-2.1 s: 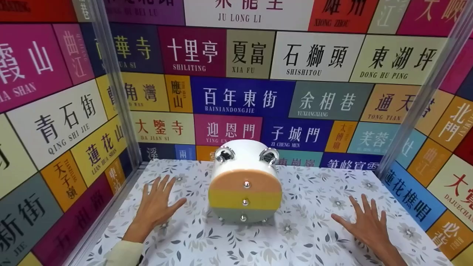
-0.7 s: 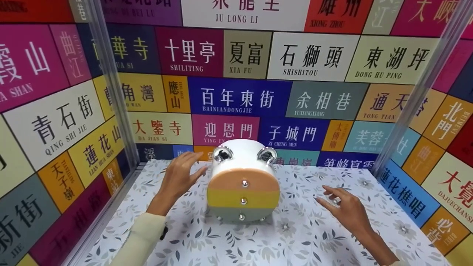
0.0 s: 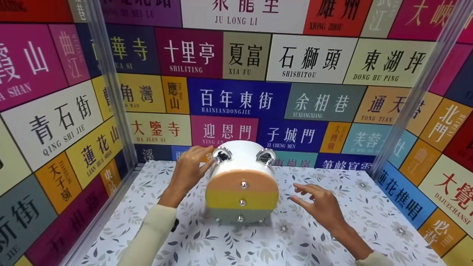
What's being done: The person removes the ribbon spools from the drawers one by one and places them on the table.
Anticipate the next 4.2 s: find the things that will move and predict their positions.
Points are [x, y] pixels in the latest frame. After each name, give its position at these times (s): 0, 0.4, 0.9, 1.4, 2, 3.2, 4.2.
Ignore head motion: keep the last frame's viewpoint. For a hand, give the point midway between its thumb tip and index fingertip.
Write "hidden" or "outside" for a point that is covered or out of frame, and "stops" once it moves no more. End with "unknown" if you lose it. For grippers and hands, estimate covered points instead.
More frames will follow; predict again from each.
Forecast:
orange drawer: [242, 183] [242, 183] [242, 183] [242, 182] [242, 183] [242, 193] [243, 196]
right hand: [297, 188] [282, 189] [260, 188] [251, 182] [248, 181] [249, 198] [250, 203]

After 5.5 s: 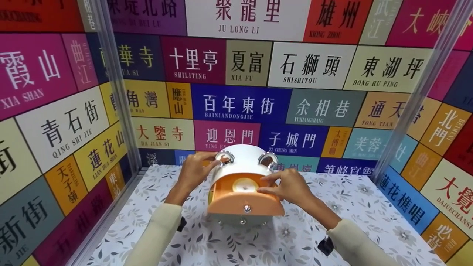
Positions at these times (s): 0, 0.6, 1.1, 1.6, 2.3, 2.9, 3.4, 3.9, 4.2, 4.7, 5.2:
cream ribbon spool: [245, 186] [245, 186] [245, 186] [245, 186] [245, 192] [245, 191] [248, 189] [251, 183] [258, 180] [287, 179] [313, 189]
right hand: [264, 182] [260, 185] [257, 187] [258, 190] [259, 193] [252, 192] [252, 188] [256, 181] [264, 178] [290, 178] [317, 186]

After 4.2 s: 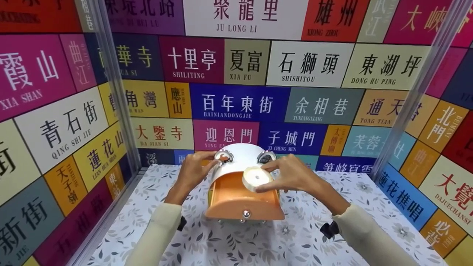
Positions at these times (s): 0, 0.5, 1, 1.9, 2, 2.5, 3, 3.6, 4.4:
cream ribbon spool: [257, 179] [286, 177] [312, 187] [322, 207] [320, 209] [317, 211] stops
right hand: [263, 177] [290, 176] [316, 184] [327, 204] [325, 205] [322, 208] [322, 199] [299, 186] [272, 198]

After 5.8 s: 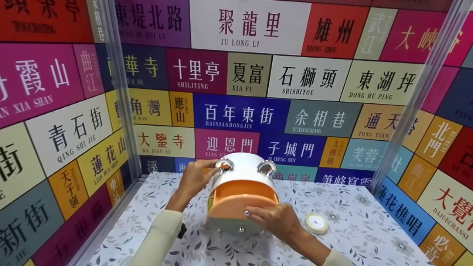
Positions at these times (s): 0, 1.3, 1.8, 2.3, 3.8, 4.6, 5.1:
orange drawer: [245, 202] [242, 193] stops
yellow drawer: hidden [242, 211] [242, 211] [242, 211] [242, 216] [242, 225] [243, 228]
right hand: [251, 210] [249, 192] [250, 198] [251, 210] [248, 218] [248, 233] [249, 235]

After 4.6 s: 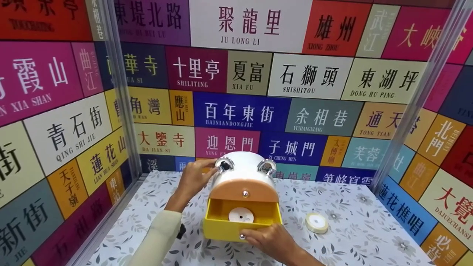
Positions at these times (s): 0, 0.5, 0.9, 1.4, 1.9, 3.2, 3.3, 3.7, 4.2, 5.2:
right hand: [248, 232] [249, 235] [249, 233] [254, 211] [255, 207] [250, 216] [249, 217] [249, 218] [252, 216] [256, 218]

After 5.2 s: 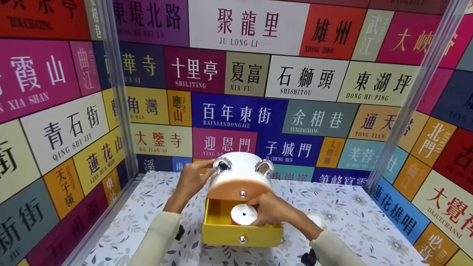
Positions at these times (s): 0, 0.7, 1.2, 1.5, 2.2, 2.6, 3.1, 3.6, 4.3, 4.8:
pink ribbon spool: [244, 215] [247, 214] [252, 214] [257, 209] [285, 205] [306, 210] [321, 236] [327, 249] stops
right hand: [253, 217] [256, 216] [260, 214] [263, 209] [292, 202] [312, 207] [328, 232] [335, 246] [337, 246] [316, 218]

